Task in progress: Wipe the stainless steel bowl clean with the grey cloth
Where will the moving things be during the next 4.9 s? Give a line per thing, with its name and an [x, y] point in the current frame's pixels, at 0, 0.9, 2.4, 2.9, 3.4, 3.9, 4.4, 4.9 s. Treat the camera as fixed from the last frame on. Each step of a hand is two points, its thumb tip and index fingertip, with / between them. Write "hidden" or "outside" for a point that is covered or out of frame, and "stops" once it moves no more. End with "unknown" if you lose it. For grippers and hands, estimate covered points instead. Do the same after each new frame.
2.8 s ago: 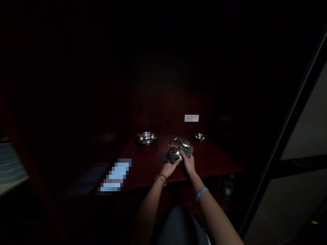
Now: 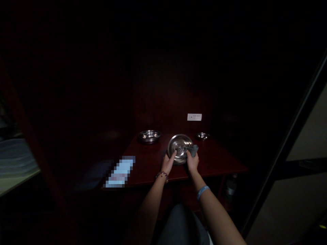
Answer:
stainless steel bowl: [180, 149] [181, 148] hidden [176, 151] [172, 149] stops
grey cloth: [193, 150] [192, 150] [180, 148] [172, 150] [190, 147] [186, 147] [182, 149] [182, 151]
right hand: [188, 151]/[190, 150] [187, 152]/[189, 150] [180, 156]/[181, 147] [171, 157]/[168, 149] [195, 150]/[193, 150] [189, 148]/[184, 147] [182, 150]/[181, 147] [179, 153]/[179, 152]

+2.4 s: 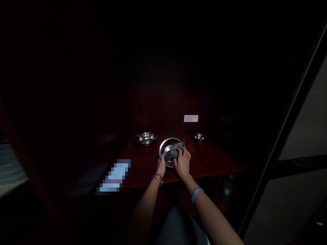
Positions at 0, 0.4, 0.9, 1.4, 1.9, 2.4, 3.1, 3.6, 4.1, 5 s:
stainless steel bowl: hidden [173, 153] [169, 151] [169, 152] [167, 151] [168, 152] [169, 151] [169, 151] [170, 151] [166, 150]
grey cloth: [176, 150] [168, 152] [186, 149] [182, 149] [179, 150] [178, 153] [183, 150] [187, 147] [182, 149] [187, 150]
right hand: [177, 158]/[178, 149] [167, 159]/[165, 151] [191, 151]/[189, 152] [185, 150]/[180, 149] [178, 152]/[178, 148] [175, 155]/[176, 154] [180, 151]/[181, 148] [185, 149]/[189, 146] [185, 150]/[185, 147] [189, 151]/[192, 148]

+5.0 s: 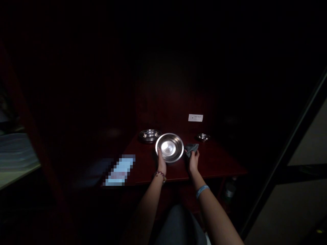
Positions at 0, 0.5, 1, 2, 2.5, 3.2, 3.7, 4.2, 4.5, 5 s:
stainless steel bowl: [170, 148] [163, 146] [170, 148] [176, 150] [180, 149] [175, 148] [178, 149] stops
grey cloth: [191, 149] [186, 150] [181, 141] [184, 153] [187, 152] [183, 153] [187, 152] stops
left hand: [158, 149]/[161, 145] [152, 150]/[158, 146] unknown
right hand: [193, 151]/[196, 148] [193, 151]/[193, 147] [183, 150]/[181, 144] [182, 151]/[181, 153] [185, 150]/[184, 152] [180, 152]/[180, 154] [185, 151]/[185, 153] stops

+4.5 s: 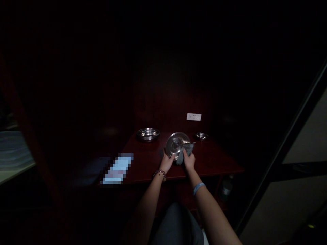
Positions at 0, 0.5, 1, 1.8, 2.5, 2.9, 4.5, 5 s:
grey cloth: [185, 151] [185, 152] [184, 152] [184, 151] [183, 152] [183, 152] [172, 146] [171, 147]
left hand: [175, 154]/[171, 147] [171, 148]/[170, 146] [175, 153]/[174, 149] [172, 151]/[170, 146] [174, 154]/[175, 152] [168, 148]/[167, 145] unknown
right hand: [184, 150]/[183, 151] [184, 149]/[183, 151] [183, 150]/[183, 152] [183, 149]/[183, 151] [183, 149]/[181, 152] [183, 149]/[183, 151] [178, 147]/[175, 143] [169, 149]/[170, 146]

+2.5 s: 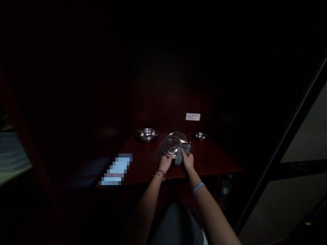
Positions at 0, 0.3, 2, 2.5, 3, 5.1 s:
grey cloth: [182, 152] [183, 152] [171, 146] [170, 147] [189, 146] [181, 153]
left hand: [173, 154]/[174, 152] [167, 148]/[166, 145] unknown
right hand: [182, 149]/[181, 152] [182, 149]/[182, 151] [177, 147]/[174, 143] [168, 149]/[169, 146] [194, 142]/[189, 143] [180, 148]/[180, 147]

